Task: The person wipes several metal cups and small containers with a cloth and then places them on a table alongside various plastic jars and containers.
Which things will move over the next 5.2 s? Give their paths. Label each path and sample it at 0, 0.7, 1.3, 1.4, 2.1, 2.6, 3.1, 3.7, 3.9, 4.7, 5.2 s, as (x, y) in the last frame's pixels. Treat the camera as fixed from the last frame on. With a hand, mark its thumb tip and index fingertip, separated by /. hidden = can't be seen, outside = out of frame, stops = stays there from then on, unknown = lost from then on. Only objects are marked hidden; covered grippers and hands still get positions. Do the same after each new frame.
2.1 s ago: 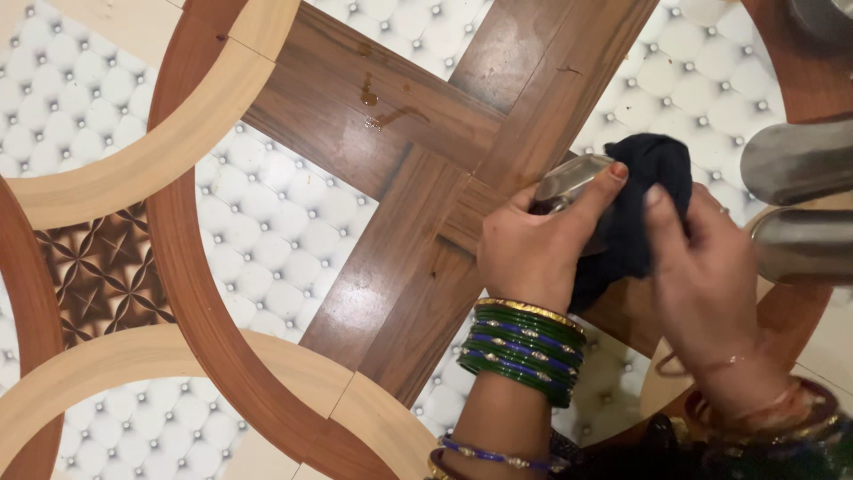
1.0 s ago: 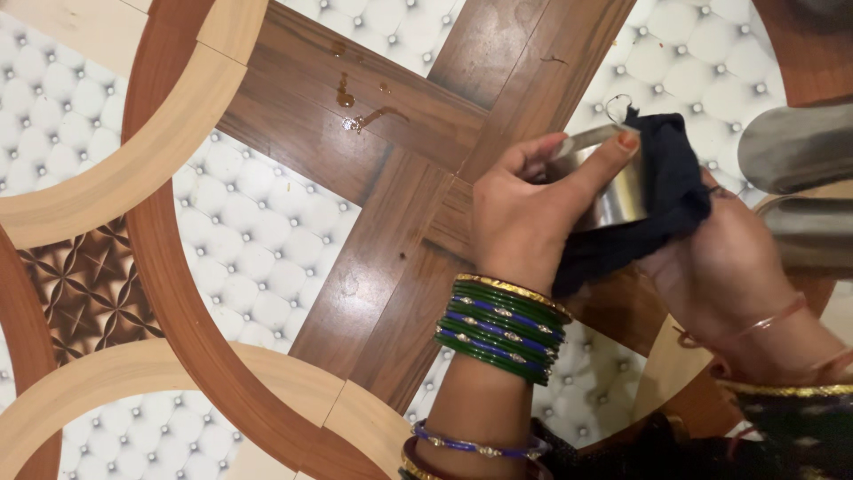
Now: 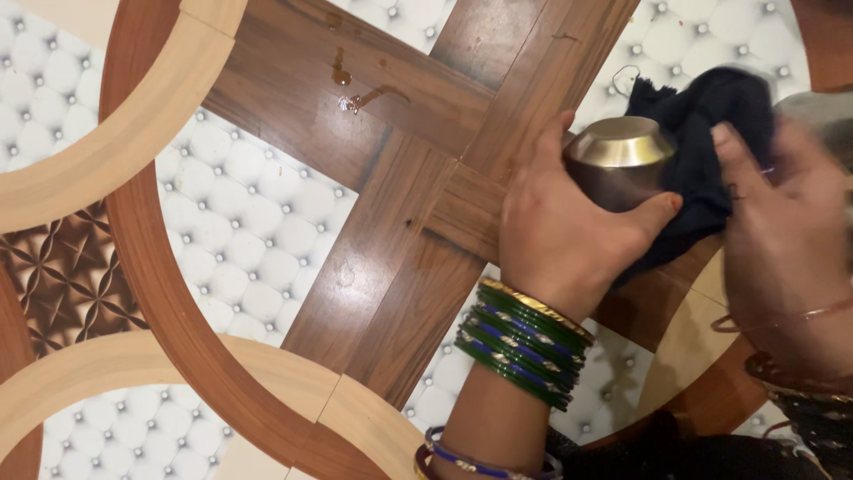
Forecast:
small steel mug with handle: (618, 163) (618, 176) (630, 186) (622, 179) (616, 161) (657, 158) (653, 142) (657, 138) (666, 135) (754, 165) outside
dark navy cloth: (700, 147) (680, 159) (687, 178) (682, 176) (684, 156) (710, 146) (731, 164) (733, 161) (741, 161) (721, 207) (721, 207)
left hand: (671, 206)/(557, 117) (620, 209)/(613, 135) (623, 220)/(616, 141) (622, 214)/(603, 136) (630, 203)/(594, 123) (655, 190)/(641, 107) (724, 147)/(640, 133) (722, 132)/(652, 141) (734, 133)/(656, 137) (837, 212)/(694, 118) outside
right hand: (724, 131)/(709, 123) (685, 159)/(663, 163) (702, 153)/(669, 177) (700, 173)/(673, 190) (696, 144)/(673, 171) (720, 122)/(691, 131) (747, 166)/(721, 161) (744, 165)/(726, 163) (757, 162)/(733, 160) (831, 224)/(827, 153) outside

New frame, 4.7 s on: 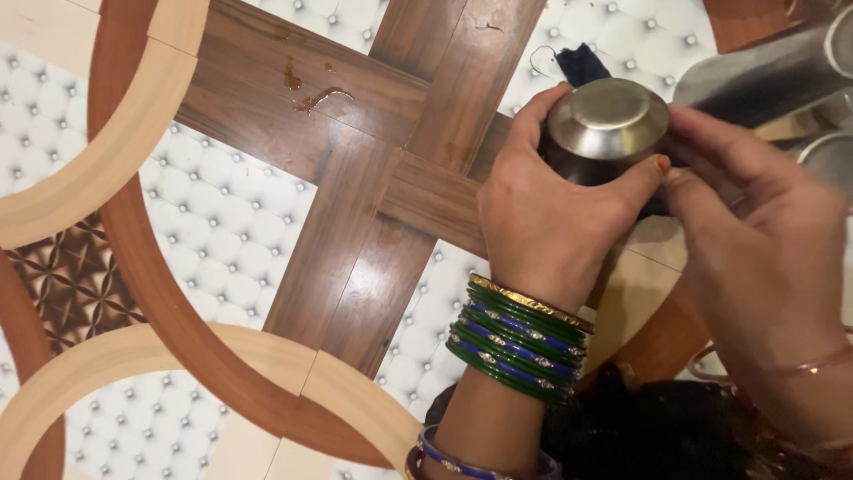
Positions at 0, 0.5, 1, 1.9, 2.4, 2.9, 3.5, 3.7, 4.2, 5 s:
small steel mug with handle: (605, 129) (700, 133) outside hidden hidden hidden hidden hidden hidden hidden
left hand: (661, 162)/(560, 93) outside/(700, 33) unknown
right hand: (666, 174)/(664, 114) outside unknown

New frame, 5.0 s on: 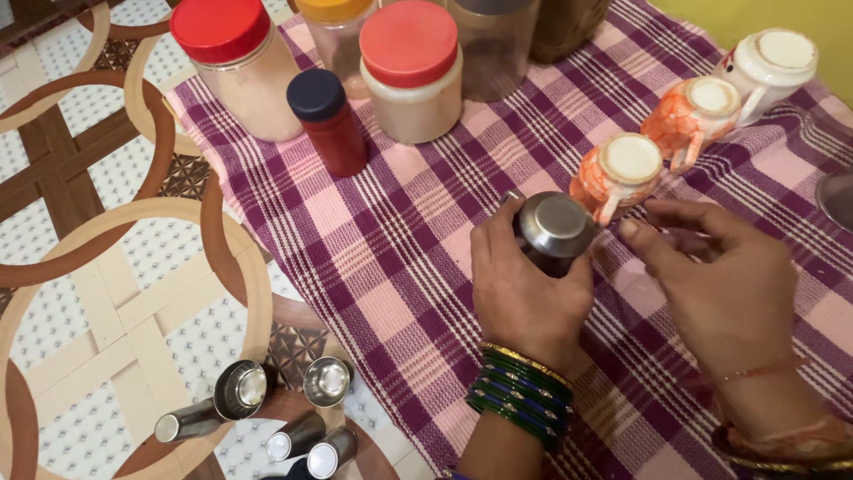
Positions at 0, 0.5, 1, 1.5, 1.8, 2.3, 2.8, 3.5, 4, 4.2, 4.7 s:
small steel mug with handle: (552, 231) (527, 237) (493, 260) (467, 275) (477, 271) (497, 263) (483, 265) stops
orange and white ceramic cup: (616, 176) (615, 174) (548, 206) (523, 221) (532, 216) (552, 212) (560, 205) (594, 194) stops
left hand: (583, 243)/(516, 198) (550, 256)/(489, 213) (508, 285)/(448, 238) (479, 300)/(416, 258) (490, 297)/(427, 256) (515, 284)/(452, 243) (624, 256)/(518, 186) (671, 229)/(593, 181) (729, 201)/(654, 150) (785, 179)/(685, 131) (798, 186)/(698, 142)
right hand: (629, 230)/(650, 209) (590, 219)/(613, 219) (563, 257)/(575, 248) (539, 267)/(552, 258) (554, 255)/(575, 254) (572, 245)/(590, 243) (612, 239)/(626, 225) (639, 242)/(637, 232) (695, 180)/(717, 167) (709, 184)/(658, 168) (791, 190)/(695, 128)

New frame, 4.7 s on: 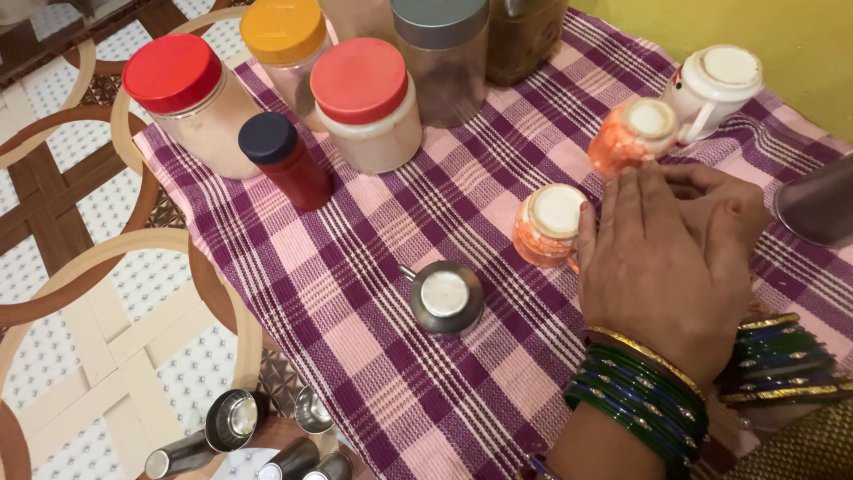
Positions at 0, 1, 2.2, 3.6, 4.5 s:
orange and white ceramic cup: (632, 136) (618, 152) (571, 219) hidden hidden
left hand: (731, 214)/(640, 169) (740, 244)/(640, 193) (563, 307)/(527, 255) outside outside
right hand: (733, 213)/(633, 157) (741, 237)/(631, 180) (622, 331)/(544, 284) outside outside

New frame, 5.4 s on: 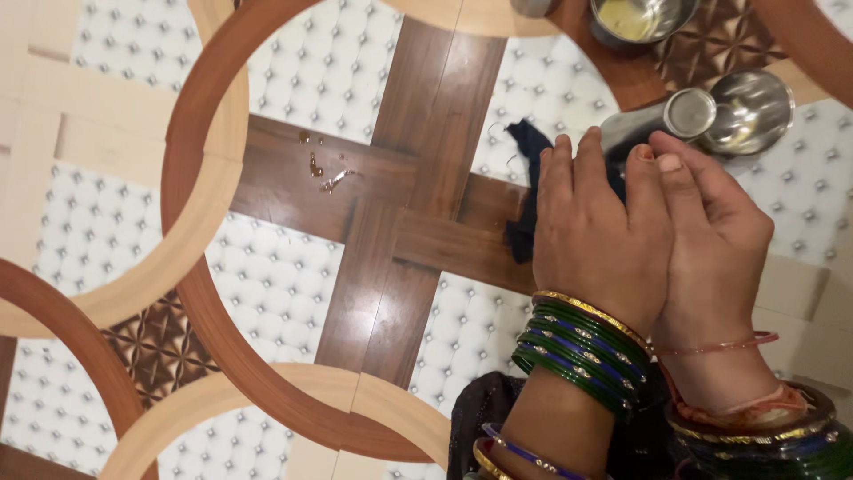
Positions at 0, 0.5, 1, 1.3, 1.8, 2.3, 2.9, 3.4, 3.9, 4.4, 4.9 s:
dark navy cloth: (530, 180) (530, 180) (563, 175) (531, 157) (554, 193) (566, 174) (663, 212) (808, 118) (801, 144) outside (785, 114)
tall steel tumbler: (656, 125) (656, 125) (656, 125) (656, 125) (656, 125) (694, 118) (581, 88) (607, 74) (686, 156) (640, 166) (628, 126)
left hand: (652, 157)/(593, 132) (561, 216)/(517, 186) (570, 192)/(529, 163) (627, 174)/(581, 137) (700, 165)/(657, 100) (712, 136)/(690, 77) (623, 100)/(561, 45) (689, 64)/outside outside/(614, 23) outside/(569, 50) outside/(432, 9)
right hand: (668, 160)/(654, 141) (569, 213)/(624, 167) (566, 197)/(567, 168) (553, 217)/(588, 172) (571, 245)/(622, 198) (594, 255)/(641, 211) (654, 238)/(687, 213) (795, 148)/outside outside/(755, 53) (833, 152)/outside (782, 9)/(653, 52)

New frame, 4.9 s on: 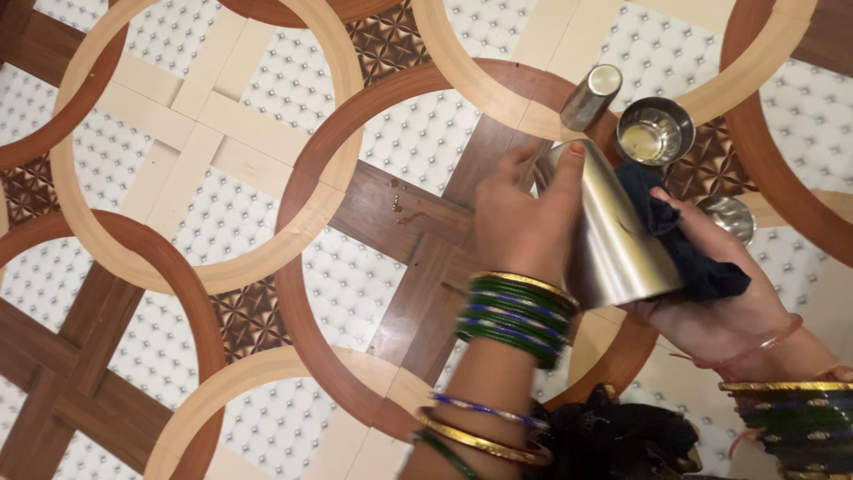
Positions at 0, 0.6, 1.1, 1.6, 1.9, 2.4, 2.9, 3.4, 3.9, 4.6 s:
dark navy cloth: (673, 237) (667, 243) (630, 226) (652, 253) (667, 234) (668, 263) (660, 260) (673, 250) (656, 264) (663, 260)
tall steel tumbler: (610, 227) (614, 222) (581, 218) (612, 244) (603, 227) (628, 251) (620, 270) (621, 256) (605, 263) (602, 277)
left hand: (579, 154)/(522, 154) (582, 147)/(540, 157) (581, 169)/(539, 182) (580, 174)/(522, 180) (633, 181)/(564, 187) (615, 175)/(549, 202) (626, 212)/(566, 228) (642, 223)/(568, 223) (603, 208)/(562, 223) (605, 219)/(579, 229)
right hand: (671, 196)/(624, 196) (679, 201)/(629, 182) (605, 223)/(614, 196) (668, 210)/(627, 199) (649, 225)/(644, 206) (682, 230)/(638, 225) (678, 224)/(639, 221) (671, 229)/(648, 225) (674, 239)/(639, 232) (682, 250)/(658, 263)

